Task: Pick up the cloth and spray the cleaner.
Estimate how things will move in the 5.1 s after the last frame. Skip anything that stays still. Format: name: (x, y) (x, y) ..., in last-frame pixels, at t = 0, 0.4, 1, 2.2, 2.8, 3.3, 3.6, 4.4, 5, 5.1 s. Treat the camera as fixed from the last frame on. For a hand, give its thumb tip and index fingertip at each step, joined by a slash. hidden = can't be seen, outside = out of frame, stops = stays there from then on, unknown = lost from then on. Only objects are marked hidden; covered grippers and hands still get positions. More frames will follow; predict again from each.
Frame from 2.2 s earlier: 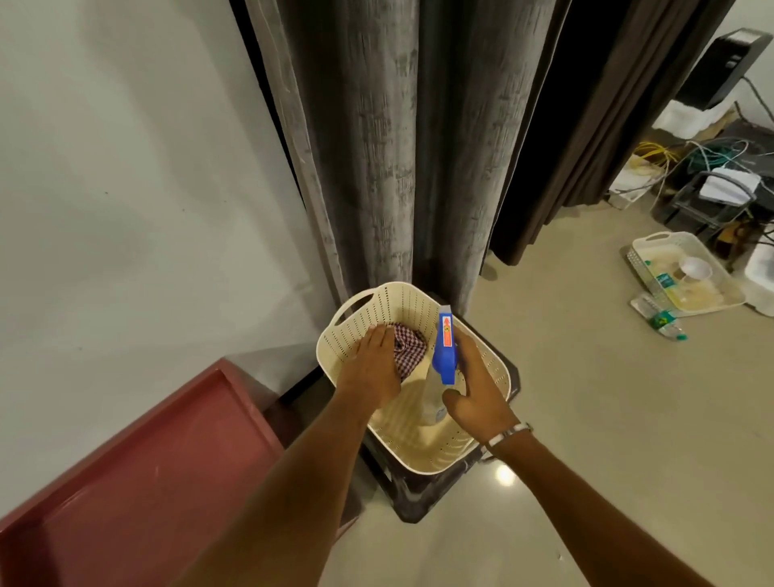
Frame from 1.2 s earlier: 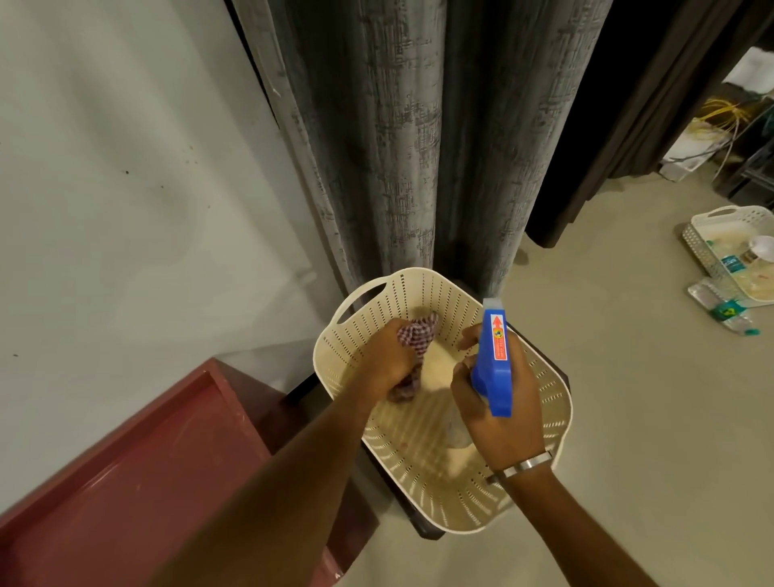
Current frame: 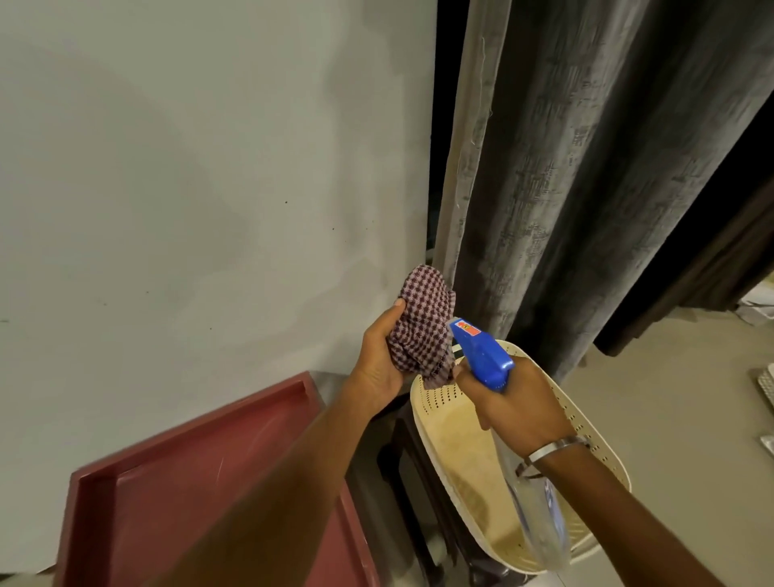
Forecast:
purple checkered cloth: (424, 327) (415, 328) (410, 315) (402, 313) (403, 320) (416, 333) (423, 337) (435, 354) (447, 373) (452, 378)
clear spray bottle with blue trigger head: (514, 445) (515, 448) (503, 460) (489, 453) (504, 454) (513, 444) (518, 450) (524, 448) (521, 447) (524, 455)
left hand: (402, 306)/(422, 308) (393, 306)/(412, 308) (388, 297)/(407, 297) (383, 297)/(401, 297) (386, 302)/(401, 302) (396, 313)/(411, 313) (403, 316)/(422, 319) (418, 330)/(427, 335) (444, 347)/(443, 348) (452, 358)/(445, 351)
right hand: (455, 363)/(473, 385) (462, 365)/(477, 387) (435, 387)/(452, 394) (426, 396)/(432, 386) (445, 403)/(457, 402) (462, 383)/(479, 396) (469, 389)/(487, 402) (477, 394)/(489, 399) (489, 419)/(497, 399) (492, 425)/(501, 406)

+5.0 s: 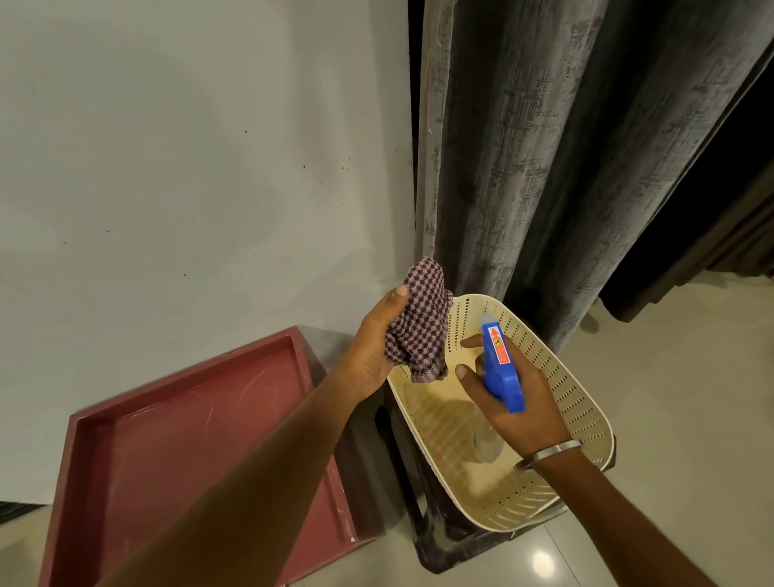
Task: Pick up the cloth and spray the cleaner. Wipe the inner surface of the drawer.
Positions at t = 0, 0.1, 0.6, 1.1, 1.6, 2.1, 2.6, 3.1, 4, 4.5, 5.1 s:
purple checkered cloth: (421, 321) (426, 327) (444, 351) (442, 368) (399, 394) (313, 428) (274, 479) (264, 502) (284, 503) (308, 494) (317, 489)
clear spray bottle with blue trigger head: (497, 399) (500, 407) (508, 405) (512, 402) stops
left hand: (415, 292)/(420, 297) (424, 303)/(424, 300) (435, 328)/(438, 324) (429, 345)/(435, 340) (377, 371)/(394, 363) (295, 407)/(322, 396) (248, 455)/(283, 451) (239, 486)/(251, 469) (249, 554)/(244, 521) (253, 553)/(239, 517) (254, 551)/(240, 514)
right hand: (455, 365)/(467, 346) (458, 372)/(471, 353) (465, 379)/(489, 357) (474, 436)/(541, 389) (423, 460)/(459, 419) (316, 445)/(330, 410) (258, 481)/(264, 451) (249, 510)/(255, 480) (274, 509)/(283, 481) (326, 506)/(310, 475) (333, 496)/(324, 468)

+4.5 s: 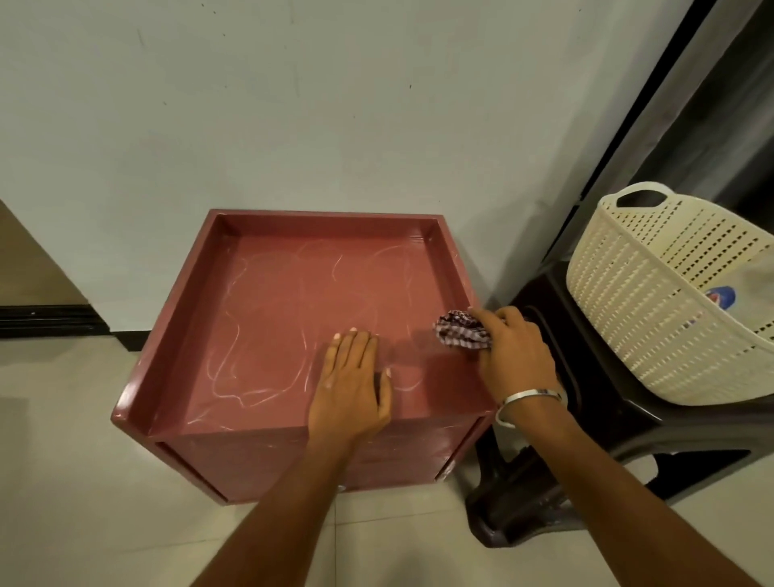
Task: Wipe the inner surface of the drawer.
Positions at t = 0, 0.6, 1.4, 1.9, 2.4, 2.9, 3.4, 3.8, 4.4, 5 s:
purple checkered cloth: (467, 329) (457, 345) (435, 278) (434, 266) (430, 260) (425, 239) (422, 230) (402, 228) (352, 226) (328, 226)
left hand: (385, 374)/(370, 340) (385, 372)/(369, 339) (384, 371)/(367, 341) (386, 371)/(369, 343) (384, 371)/(367, 341) (387, 371)/(369, 338) (387, 370)/(368, 335) (387, 371)/(370, 335) (388, 372)/(372, 337) (366, 367)/(359, 332)
right hand: (488, 345)/(474, 311) (479, 353)/(470, 326) (454, 279)/(446, 262) (452, 268)/(445, 251) (448, 260)/(443, 244) (441, 238)/(437, 222) (438, 227)/(434, 216) (418, 214)/(416, 211) (367, 218)/(370, 207) (347, 215)/(346, 208)

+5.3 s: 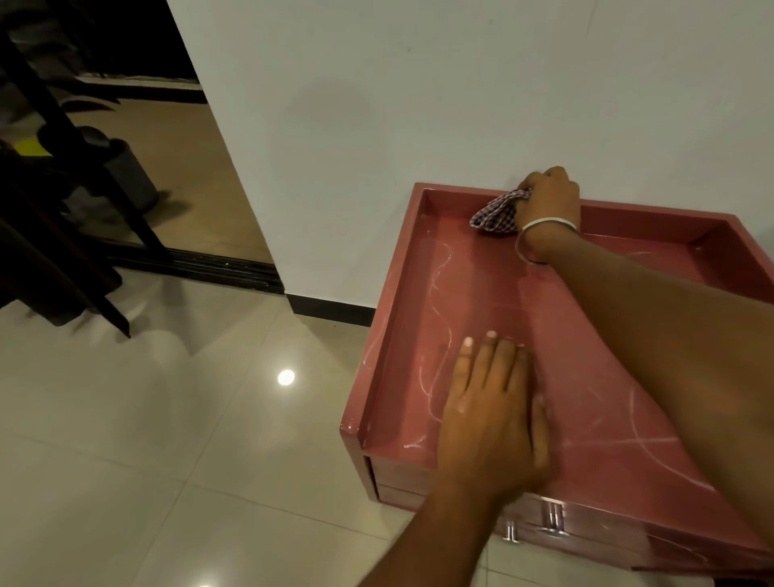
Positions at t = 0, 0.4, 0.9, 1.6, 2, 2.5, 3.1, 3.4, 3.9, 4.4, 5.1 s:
purple checkered cloth: (503, 211) (464, 206) (420, 186) (413, 238) (422, 193) (426, 199) (423, 231) (414, 259) (389, 342) (373, 411) (451, 327)
left hand: (530, 396)/(514, 350) (504, 398)/(484, 353) (503, 396)/(479, 348) (501, 396)/(480, 347) (506, 406)/(486, 360) (503, 411)/(483, 367) (501, 400)/(483, 350) (503, 398)/(481, 346) (500, 410)/(487, 379) (501, 424)/(476, 417) (479, 406)/(493, 364)
right hand: (531, 197)/(526, 187) (486, 187)/(482, 180) (432, 168)/(431, 164) (421, 220)/(424, 214) (437, 185)/(448, 174) (446, 183)/(444, 176) (427, 216)/(422, 216) (412, 241)/(410, 232) (374, 324)/(373, 309) (356, 400)/(343, 379) (466, 325)/(452, 314)

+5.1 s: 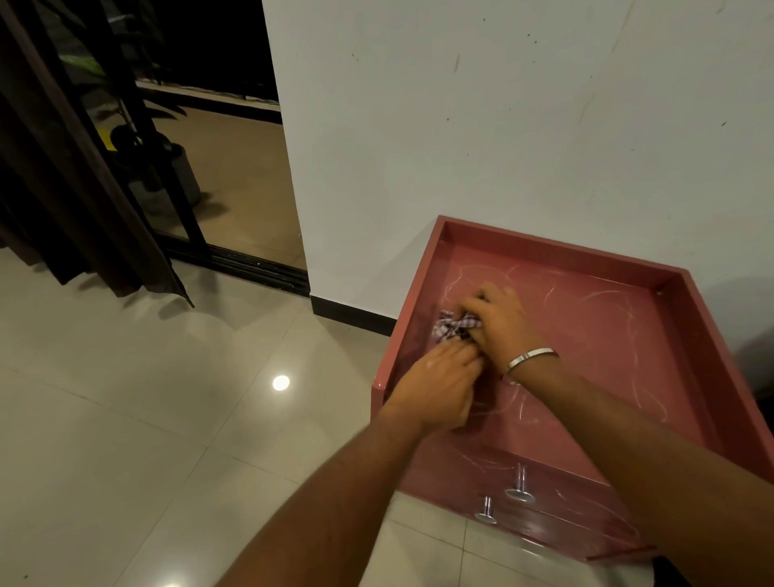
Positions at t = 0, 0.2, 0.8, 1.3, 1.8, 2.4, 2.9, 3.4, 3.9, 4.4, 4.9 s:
purple checkered cloth: (456, 327) (473, 325) (458, 295) (452, 266) (453, 251) (579, 279) (597, 282) (494, 266) (617, 290) (526, 275) (456, 269)
left hand: (472, 384)/(485, 356) (452, 343)/(461, 308) (443, 304)/(439, 266) (447, 292)/(437, 253) (454, 292)/(441, 252) (455, 294)/(441, 252) (455, 292)/(441, 250) (454, 292)/(441, 250) (453, 291)/(440, 251) stops
right hand: (467, 327)/(458, 317) (467, 329)/(465, 308) (442, 305)/(440, 290) (449, 265)/(447, 261) (454, 255)/(453, 242) (584, 285)/(589, 276) (594, 290)/(596, 281) (505, 274)/(500, 258) (627, 299)/(628, 284) (529, 285)/(531, 266) (453, 275)/(450, 259)

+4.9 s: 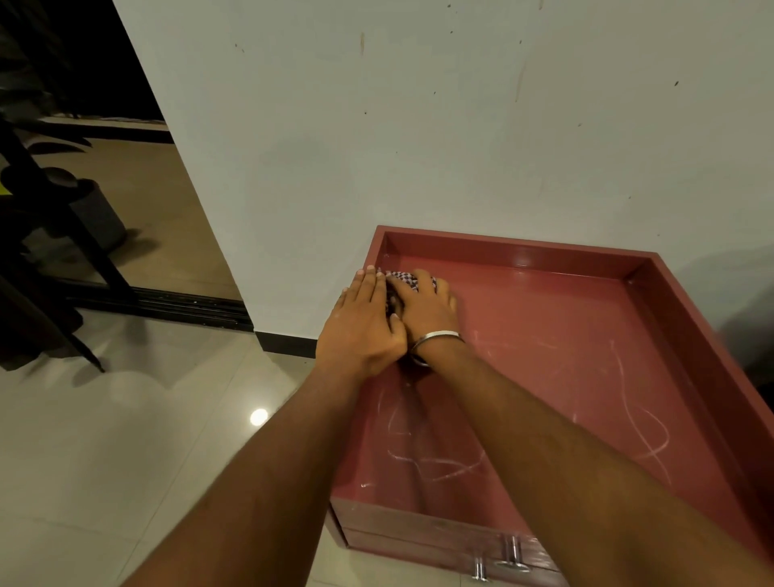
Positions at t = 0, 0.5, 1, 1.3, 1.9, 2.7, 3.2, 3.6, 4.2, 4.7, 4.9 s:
purple checkered cloth: (402, 286) (533, 301) (588, 312) (483, 313) (478, 321) (549, 361) (616, 383) (554, 388) (606, 415) (568, 416) (482, 410)
left hand: (394, 310)/(379, 267) (393, 311)/(375, 267) (393, 312)/(375, 268) (393, 311)/(375, 268) (391, 312)/(376, 269) (390, 336)/(374, 287) (383, 350)/(371, 298) (382, 356)/(370, 303) (381, 376)/(365, 318) stops
right hand: (398, 294)/(393, 275) (542, 313)/(539, 291) (590, 329)/(589, 305) (491, 326)/(489, 300) (491, 333)/(485, 306) (562, 379)/(555, 347) (633, 403)/(623, 371) (561, 413)/(554, 374) (637, 446)/(625, 404) (578, 452)/(577, 407) (488, 443)/(487, 396)

